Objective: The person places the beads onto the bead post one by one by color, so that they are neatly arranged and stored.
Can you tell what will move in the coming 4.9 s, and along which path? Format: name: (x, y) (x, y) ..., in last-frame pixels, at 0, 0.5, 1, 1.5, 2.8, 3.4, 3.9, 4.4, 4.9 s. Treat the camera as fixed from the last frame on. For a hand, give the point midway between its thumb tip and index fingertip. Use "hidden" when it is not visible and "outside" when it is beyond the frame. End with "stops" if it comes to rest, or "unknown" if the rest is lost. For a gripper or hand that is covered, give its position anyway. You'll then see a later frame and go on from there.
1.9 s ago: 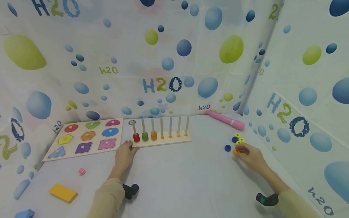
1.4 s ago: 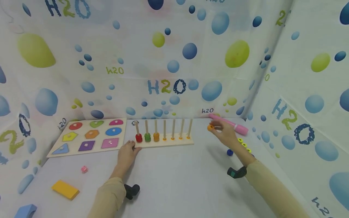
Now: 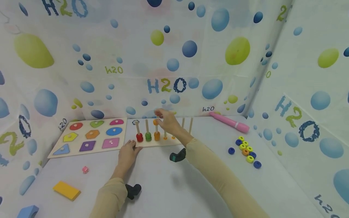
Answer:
orange bead: (156, 122) (157, 131) stops
orange bead: (245, 153) (245, 153) (245, 153) hidden (247, 150) (247, 147) (219, 125) (184, 111) (158, 118)
right hand: (151, 116) (158, 114) (189, 113) (217, 131) (240, 149) (240, 144) (213, 123) (178, 109) (152, 115)

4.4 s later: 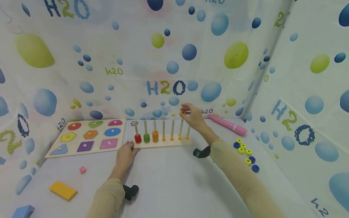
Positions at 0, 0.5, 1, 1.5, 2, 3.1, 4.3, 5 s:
orange bead: (183, 113) (157, 120) (155, 120) (155, 129) stops
blue bead: (229, 153) (229, 153) (229, 153) (229, 153) hidden (229, 153) (200, 120) (166, 119)
right hand: (177, 110) (151, 116) (148, 117) (156, 114) (188, 111) (222, 150) (194, 118) (160, 118)

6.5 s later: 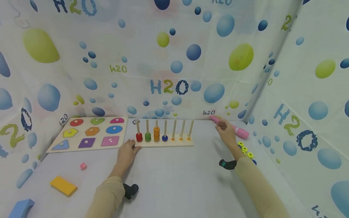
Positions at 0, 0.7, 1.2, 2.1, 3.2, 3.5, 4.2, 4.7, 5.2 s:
blue bead: (238, 147) (238, 147) (235, 144) (231, 140) (172, 117) (166, 118) (165, 135) stops
right hand: (213, 124) (231, 141) (229, 142) (224, 137) (166, 115) (160, 117) (166, 116) (194, 116) (220, 132)

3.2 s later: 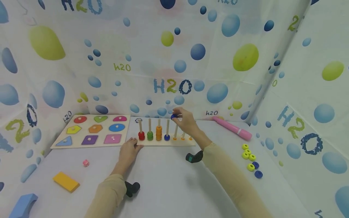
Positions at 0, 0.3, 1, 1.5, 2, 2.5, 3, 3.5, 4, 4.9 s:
blue bead: (174, 116) (169, 118) (167, 134) stops
blue bead: (255, 165) (255, 165) (255, 165) (255, 165) (255, 165) (255, 165) (255, 165) (255, 165) (258, 165) (214, 127)
right hand: (169, 114) (163, 116) (168, 115) (197, 116) (223, 132) (243, 148) (256, 160) (260, 165) (255, 163) (210, 125)

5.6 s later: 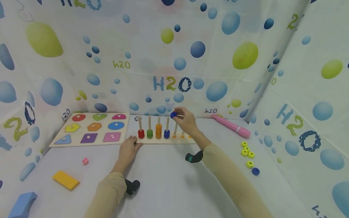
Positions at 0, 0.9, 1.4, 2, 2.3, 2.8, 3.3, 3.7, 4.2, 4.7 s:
blue bead: (174, 115) (167, 129) stops
blue bead: (256, 171) (256, 171) (256, 171) (256, 171) (256, 171) (256, 171) (256, 171) (255, 161) (230, 134) (199, 120)
right hand: (170, 114) (173, 114) (197, 118) (224, 135) (239, 148) (254, 162) (250, 168) (249, 158) (224, 132) (194, 118)

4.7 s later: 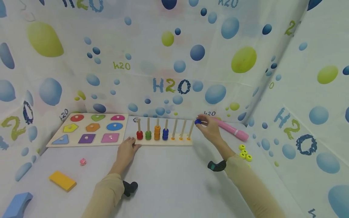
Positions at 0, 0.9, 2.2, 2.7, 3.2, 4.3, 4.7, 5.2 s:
blue bead: (198, 122) (168, 118) (166, 128) stops
yellow bead: (247, 167) (247, 167) (247, 167) (247, 167) (248, 166) (209, 129) (189, 118) (177, 118)
right hand: (193, 120) (162, 116) (218, 132) (244, 155) (245, 163) (204, 127) (185, 116) (173, 117)

